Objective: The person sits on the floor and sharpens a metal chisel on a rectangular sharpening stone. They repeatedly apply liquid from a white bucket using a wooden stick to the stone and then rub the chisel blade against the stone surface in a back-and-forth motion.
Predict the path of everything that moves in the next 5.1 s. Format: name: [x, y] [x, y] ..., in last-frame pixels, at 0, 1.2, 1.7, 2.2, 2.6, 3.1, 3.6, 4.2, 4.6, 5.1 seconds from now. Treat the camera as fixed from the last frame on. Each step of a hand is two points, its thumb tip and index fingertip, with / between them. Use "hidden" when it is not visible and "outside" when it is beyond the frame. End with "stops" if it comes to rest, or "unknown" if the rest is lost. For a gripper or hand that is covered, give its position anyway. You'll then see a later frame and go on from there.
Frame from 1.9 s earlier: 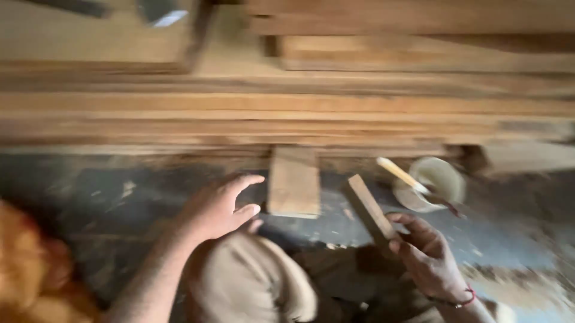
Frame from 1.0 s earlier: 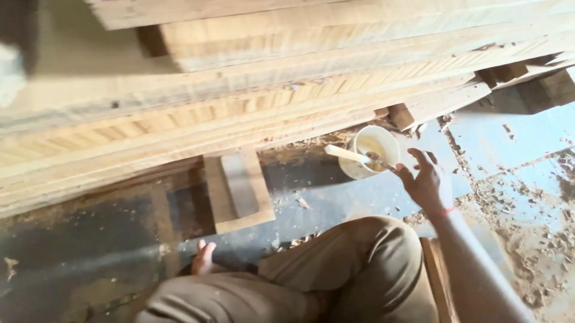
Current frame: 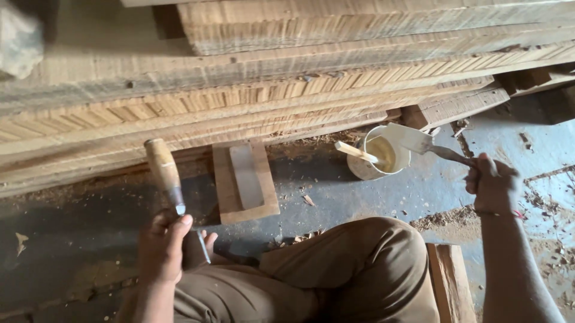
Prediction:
wide chisel with wooden handle: [176, 199] [155, 204] [163, 203] [166, 201] [166, 203] [166, 201] [169, 201] [171, 202] [174, 204] [258, 223]
paintbrush with dark red handle: [430, 147] [285, 174] [293, 179] [297, 184] [297, 186] [303, 195] [312, 194] [351, 172] [413, 153] [410, 154]
left hand: [186, 220]/[188, 222] [181, 215]/[178, 228] [185, 213]/[180, 228] [188, 210]/[181, 226] [189, 211]/[182, 227] [190, 209]/[182, 227] [191, 208]/[184, 225] [191, 212]/[183, 225] [199, 220]/[190, 226] [253, 241]/[242, 230]
right hand: [483, 154]/[473, 163] [332, 186]/[336, 183] [341, 201]/[344, 197] [349, 207]/[350, 201] [349, 211]/[349, 205] [356, 221]/[359, 216] [369, 226]/[373, 219] [400, 182]/[390, 190] [466, 167]/[452, 175] [361, 161]/[371, 140]

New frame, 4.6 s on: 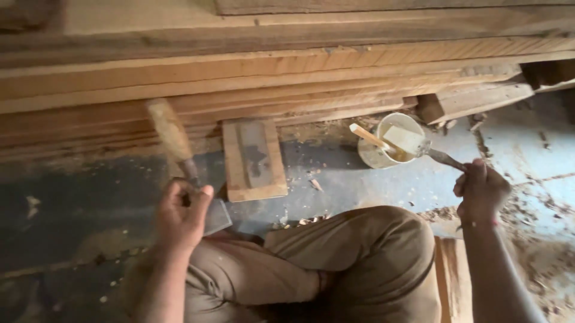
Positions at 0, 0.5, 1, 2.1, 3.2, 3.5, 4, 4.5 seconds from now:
wide chisel with wooden handle: [189, 168] [269, 197] [299, 198] [321, 151] [309, 133] [307, 128] [306, 136] [314, 162]
long thin wooden stick: [370, 137] [371, 132] [422, 127] stops
left hand: [209, 190]/[199, 196] [261, 215]/[252, 204] [286, 203]/[303, 183] [327, 158]/[314, 144] [328, 149]/[313, 127] [324, 144]/[312, 122] [323, 147]/[305, 131] [322, 154]/[308, 152]
right hand: [478, 165]/[463, 173] [373, 152]/[385, 132] [421, 153]/[433, 133] [335, 162]/[336, 138] [324, 146]/[318, 134] [320, 138]/[315, 131] [326, 147]/[317, 136] [312, 153]/[301, 141]

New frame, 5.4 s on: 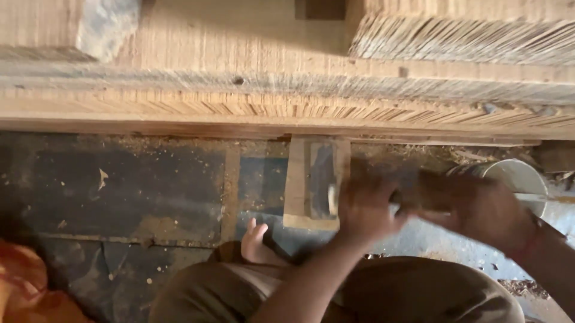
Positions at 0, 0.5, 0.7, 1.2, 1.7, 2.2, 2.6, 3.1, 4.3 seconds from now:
wide chisel with wooden handle: [395, 202] [384, 163] [387, 193] [391, 221] [393, 193] [394, 157] [388, 162] [271, 205] [264, 177]
paintbrush with dark red handle: [551, 230] [551, 230] [551, 230] [551, 230] [551, 230] [543, 228] [539, 227] [536, 226] [409, 227]
left hand: [411, 187]/[392, 170] [405, 191]/[386, 159] [412, 196]/[391, 172] [398, 216]/[385, 201] [406, 219]/[385, 200] [408, 178]/[387, 167] [398, 185]/[382, 158] [286, 207]/[275, 202] [280, 181]/[263, 169]
right hand: [412, 203]/[410, 184] [397, 190]/[398, 175] [389, 204]/[382, 189] [403, 225]/[394, 205] [409, 216]/[402, 199] [408, 189]/[396, 175] [414, 188]/[425, 166] [518, 232]/[543, 230] [493, 227]/[492, 214]

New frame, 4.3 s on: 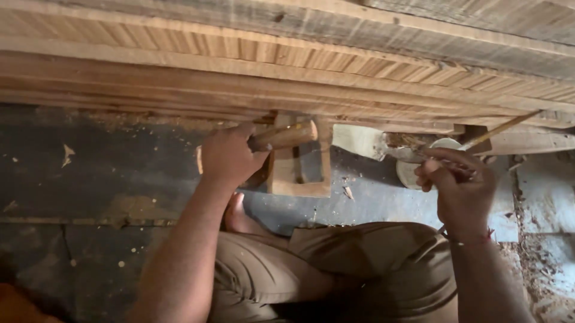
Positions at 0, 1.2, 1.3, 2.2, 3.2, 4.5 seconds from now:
wide chisel with wooden handle: [255, 144] [254, 137] [253, 136] [254, 135] [262, 150] [359, 134]
paintbrush with dark red handle: [388, 146] [385, 170] [388, 173] [401, 183] [465, 181] hidden
left hand: [270, 147]/[254, 136] [268, 142]/[252, 134] [268, 141]/[251, 134] [266, 139]/[252, 136] [279, 142]/[266, 148] [367, 142]/[358, 136]
right hand: [434, 164]/[432, 156] [427, 198]/[434, 181] [431, 204]/[438, 186] [448, 226]/[455, 206] [507, 200]/[502, 199] [387, 150]/[383, 132]

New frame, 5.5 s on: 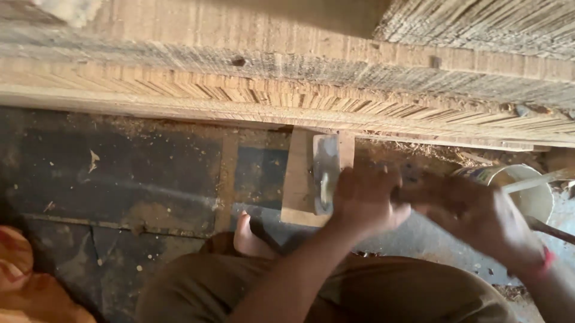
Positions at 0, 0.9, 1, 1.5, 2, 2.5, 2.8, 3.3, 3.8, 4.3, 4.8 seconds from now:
wide chisel with wooden handle: [397, 195] [401, 153] [403, 156] [402, 197] [399, 195] [396, 193] [402, 194] [391, 186] [382, 181] [387, 167] [383, 206]
left hand: [402, 191]/[386, 177] [415, 183]/[397, 167] [414, 178]/[400, 160] [410, 192]/[398, 172] [411, 196]/[399, 177] [369, 230]/[328, 186] [345, 211]/[297, 178] [343, 215]/[302, 178] [389, 192]/[381, 173] [397, 187]/[388, 171] [389, 204]/[383, 184]
right hand: [413, 197]/[406, 172] [433, 182]/[423, 164] [433, 182]/[424, 163] [412, 195]/[404, 174] [427, 203]/[420, 176] [429, 210]/[427, 188] [430, 214]/[440, 192] [423, 210]/[431, 186] [401, 204]/[405, 175] [396, 194]/[392, 171] [394, 222]/[387, 205]

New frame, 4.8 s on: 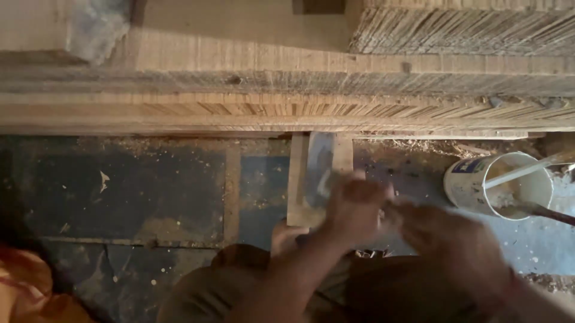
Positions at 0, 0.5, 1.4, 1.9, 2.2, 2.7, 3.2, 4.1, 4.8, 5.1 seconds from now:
wide chisel with wooden handle: [386, 207] [389, 209] [381, 175] [382, 168] [385, 176] [383, 170] [392, 193] [378, 210] [381, 179] [388, 170]
left hand: [394, 205]/[386, 184] [397, 201]/[386, 183] [392, 199]/[381, 186] [395, 181]/[382, 170] [398, 190]/[384, 178] [393, 183]/[383, 173] [398, 202]/[385, 186] [394, 205]/[382, 193] [387, 198]/[380, 185] [402, 200]/[389, 179]
right hand: [398, 223]/[389, 206] [401, 201]/[393, 189] [394, 207]/[388, 192] [398, 196]/[385, 182] [404, 207]/[392, 190] [400, 203]/[385, 187] [412, 210]/[403, 194] [395, 214]/[384, 202] [402, 205]/[391, 191] [399, 205]/[389, 189]

